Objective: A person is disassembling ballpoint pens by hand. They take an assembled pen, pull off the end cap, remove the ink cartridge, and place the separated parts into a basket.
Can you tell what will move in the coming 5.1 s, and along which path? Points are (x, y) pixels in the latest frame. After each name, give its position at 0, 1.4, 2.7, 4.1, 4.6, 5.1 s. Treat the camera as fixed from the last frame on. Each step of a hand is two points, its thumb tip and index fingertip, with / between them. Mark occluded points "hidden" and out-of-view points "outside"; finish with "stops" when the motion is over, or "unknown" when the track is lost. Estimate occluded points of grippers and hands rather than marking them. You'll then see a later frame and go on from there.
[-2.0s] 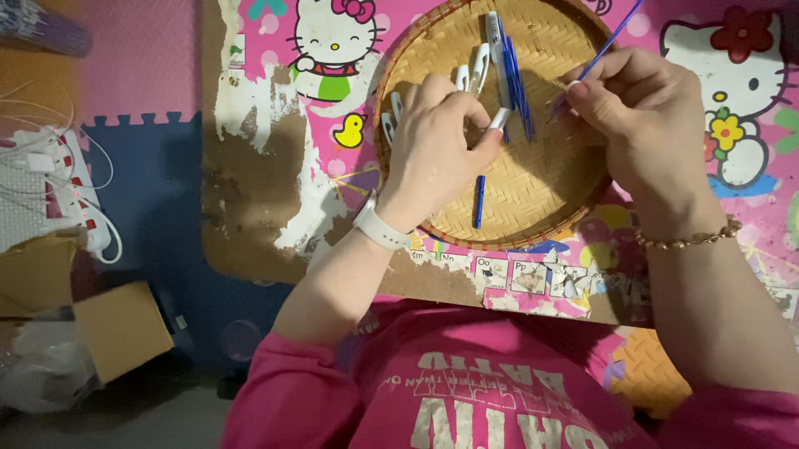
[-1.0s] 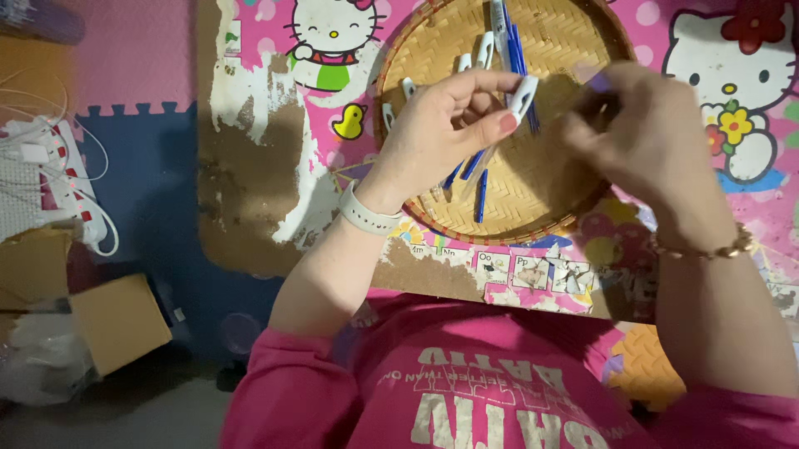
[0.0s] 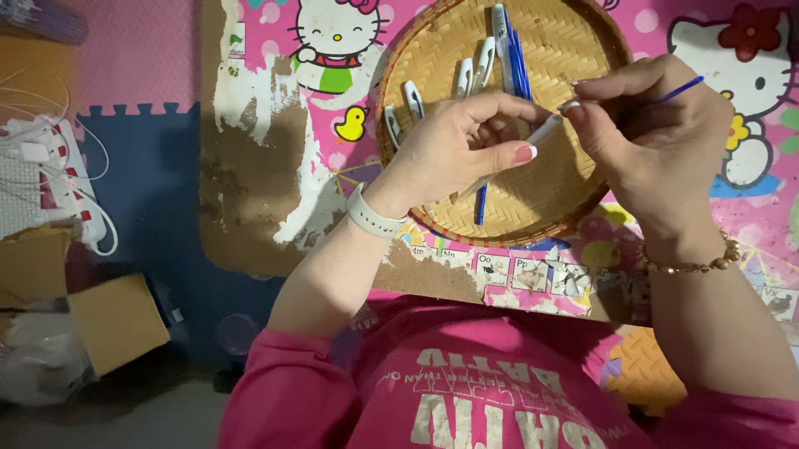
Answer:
clear pen barrel with white clip: (537, 137) (542, 151) (474, 82) (478, 91) (480, 95) (480, 98)
thin blue ink cartridge: (664, 97) (670, 67) hidden hidden hidden hidden
blue pen end cap: (481, 202) (481, 202) (481, 202) (479, 196) (486, 194) (498, 187)
left hand: (534, 152)/(544, 120) (539, 165)/(552, 138) (481, 80)/(482, 43) (482, 80)/(483, 53) stops
right hand: (570, 100)/(589, 89) (656, 63)/(572, 66) (510, 152)/(508, 145) (487, 199)/(486, 188) (490, 201)/(482, 186) (499, 193)/(496, 185)

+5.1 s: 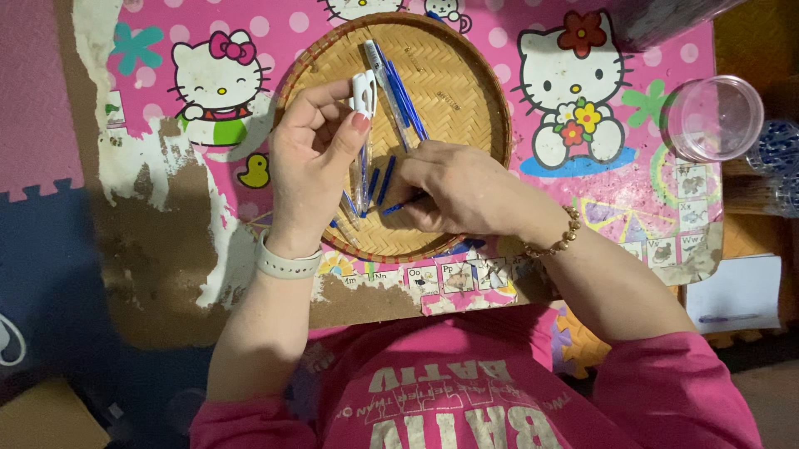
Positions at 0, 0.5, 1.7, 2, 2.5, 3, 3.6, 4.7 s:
clear pen barrel with white clip: (363, 127) (370, 124) (418, 149) (422, 151) (418, 166) (423, 173) (420, 168) (416, 169)
blue pen end cap: (403, 205) (430, 145) (462, 91) (450, 107) (439, 119) (440, 117) (440, 115) (434, 124)
left hand: (362, 115)/(356, 91) (373, 118)/(366, 89) (414, 162)/(421, 134) (420, 165)/(424, 138) (425, 177)/(428, 168) (422, 173)/(431, 157) (417, 173)/(435, 151) (411, 172)/(432, 147)
right hand: (408, 209)/(403, 202) (423, 160)/(416, 148) (465, 91)/(487, 61) (457, 105)/(473, 74) (451, 108)/(464, 88) (453, 104)/(455, 95) (449, 106)/(457, 95) (438, 120)/(437, 107)

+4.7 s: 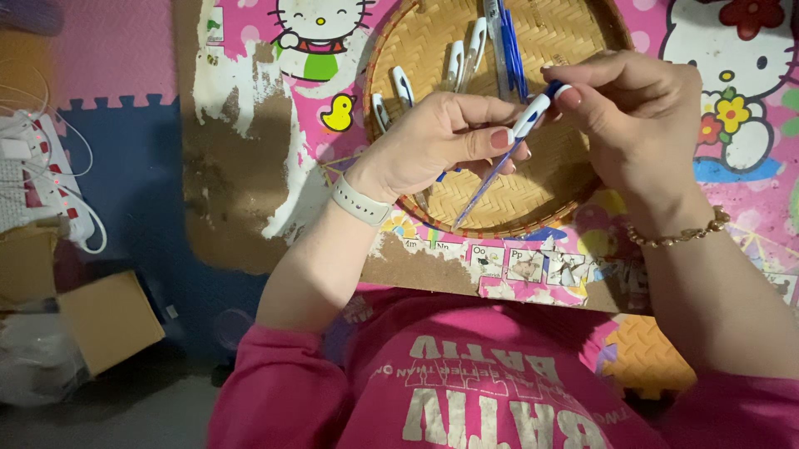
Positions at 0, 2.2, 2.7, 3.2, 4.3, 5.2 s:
clear pen barrel with white clip: (496, 35) (496, 35) (496, 35) (496, 35) (472, 44) (476, 39)
left hand: (510, 141)/(536, 118) (515, 127)/(532, 107) (517, 125)/(535, 110) (485, 86)/(508, 76) (472, 69)/(466, 72) (477, 71)/(469, 53)

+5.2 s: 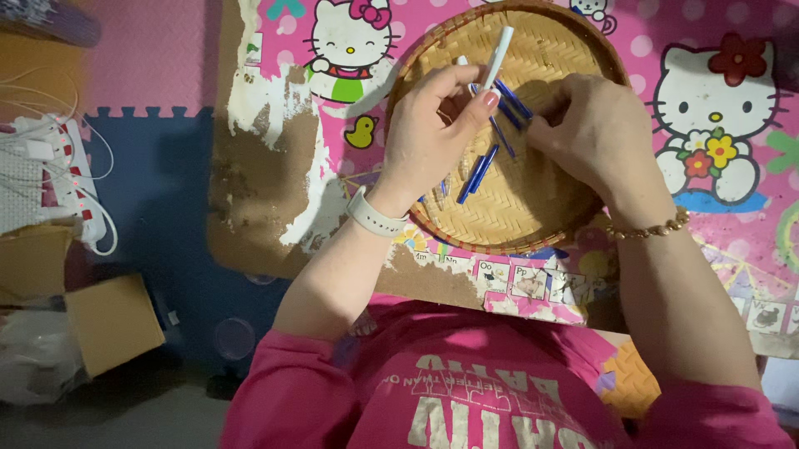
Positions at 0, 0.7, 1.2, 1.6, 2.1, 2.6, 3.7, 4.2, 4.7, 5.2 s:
clear pen barrel with white clip: (492, 72) (494, 76) (516, 107) (526, 126) (528, 132) stops
thin blue ink cartridge: hidden hidden (653, 49) (672, 51) (654, 54) (632, 54) (653, 45) (640, 58) (653, 49) (649, 60)
left hand: (493, 100)/(486, 84) (494, 99)/(503, 86) (515, 126)/(523, 117) (522, 146)/(524, 135) (524, 149)/(525, 139) (524, 149)/(522, 140) (522, 148)/(529, 120) stops
right hand: (537, 124)/(549, 132) (626, 82)/(605, 79) (586, 64)/(599, 77) (589, 68)/(599, 76) (584, 74)/(590, 90) (571, 84)/(577, 97) (615, 66)/(588, 65) (576, 72)/(585, 83) (615, 67)/(593, 79) (686, 37)/(619, 61)

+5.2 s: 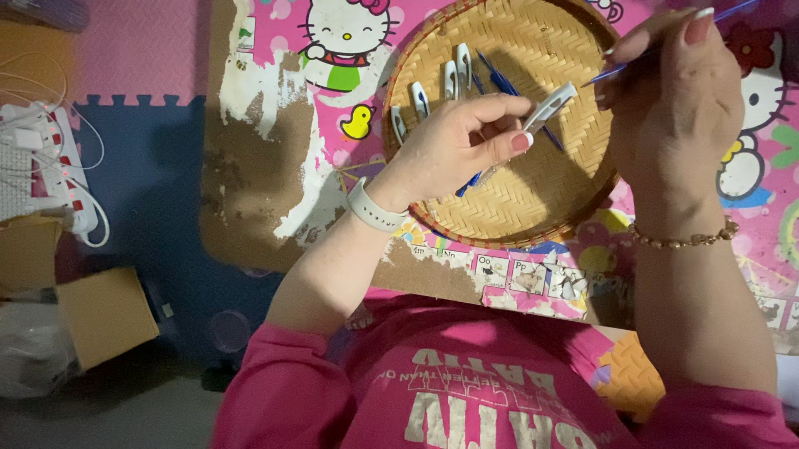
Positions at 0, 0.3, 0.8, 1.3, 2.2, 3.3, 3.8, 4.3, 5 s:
clear pen barrel with white clip: (533, 123) (535, 125) (534, 128) (528, 118) (481, 62) (520, 98) (522, 103) (526, 107) (534, 116)
thin blue ink cartridge: (662, 47) (653, 52) (663, 40) (574, 79) hidden hidden hidden hidden hidden
blue pen end cap: hidden hidden hidden hidden hidden (606, 70) (608, 69) (612, 54) (611, 54)
left hand: (528, 141)/(536, 113) (529, 142)/(537, 113) (531, 144)/(536, 119) (526, 134)/(535, 110) (482, 75)/(496, 52) (512, 115)/(528, 92) (514, 116)/(528, 91) (516, 120)/(525, 90) (525, 141)/(535, 101)
right hand: (702, 23)/(629, 49) (688, 28)/(618, 59) (623, 57)/(562, 81) (600, 64)/(577, 48) (488, 171)/(508, 150) (588, 66)/(591, 60) (601, 60)/(595, 59) (599, 54)/(643, 24) (631, 42)/(622, 24)

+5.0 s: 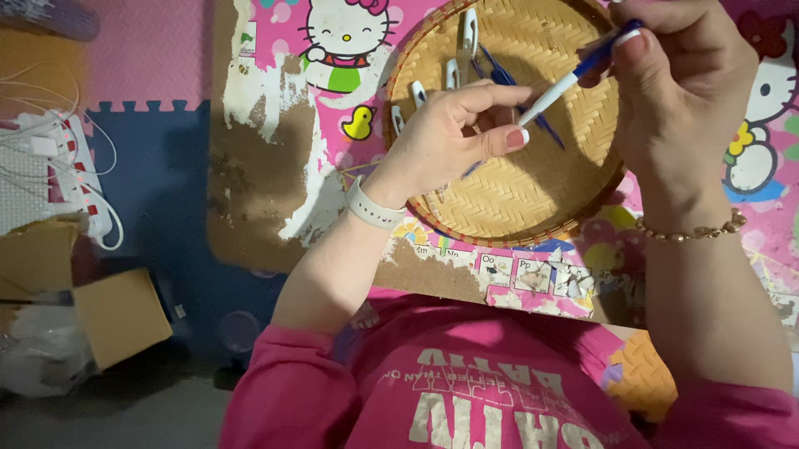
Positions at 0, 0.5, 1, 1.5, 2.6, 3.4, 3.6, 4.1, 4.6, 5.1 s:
clear pen barrel with white clip: (532, 114) (529, 114) (526, 115) (528, 121) (528, 126) (665, 119) (709, 117) outside outside hidden
blue pen end cap: (605, 49) (585, 64) (569, 72) hidden hidden hidden hidden hidden hidden hidden
clear pen barrel with white clip: (468, 46) (468, 46) (468, 46) (468, 46) (468, 46) (468, 46) (468, 46) (468, 46) (458, 54) (461, 69)
left hand: (523, 139)/(534, 97) (521, 141)/(534, 106) (519, 140)/(533, 105) (518, 148)/(537, 114) (520, 154)/(543, 118) (511, 123)/(530, 109) (512, 125)/(532, 110) (462, 65)/(480, 56) (471, 68)/(460, 32) (459, 88)/(464, 28)
right hand: (627, 35)/(619, 17) (593, 55)/(590, 38) (574, 63)/(562, 52) (564, 77)/(558, 65) (573, 73)/(570, 74) unknown

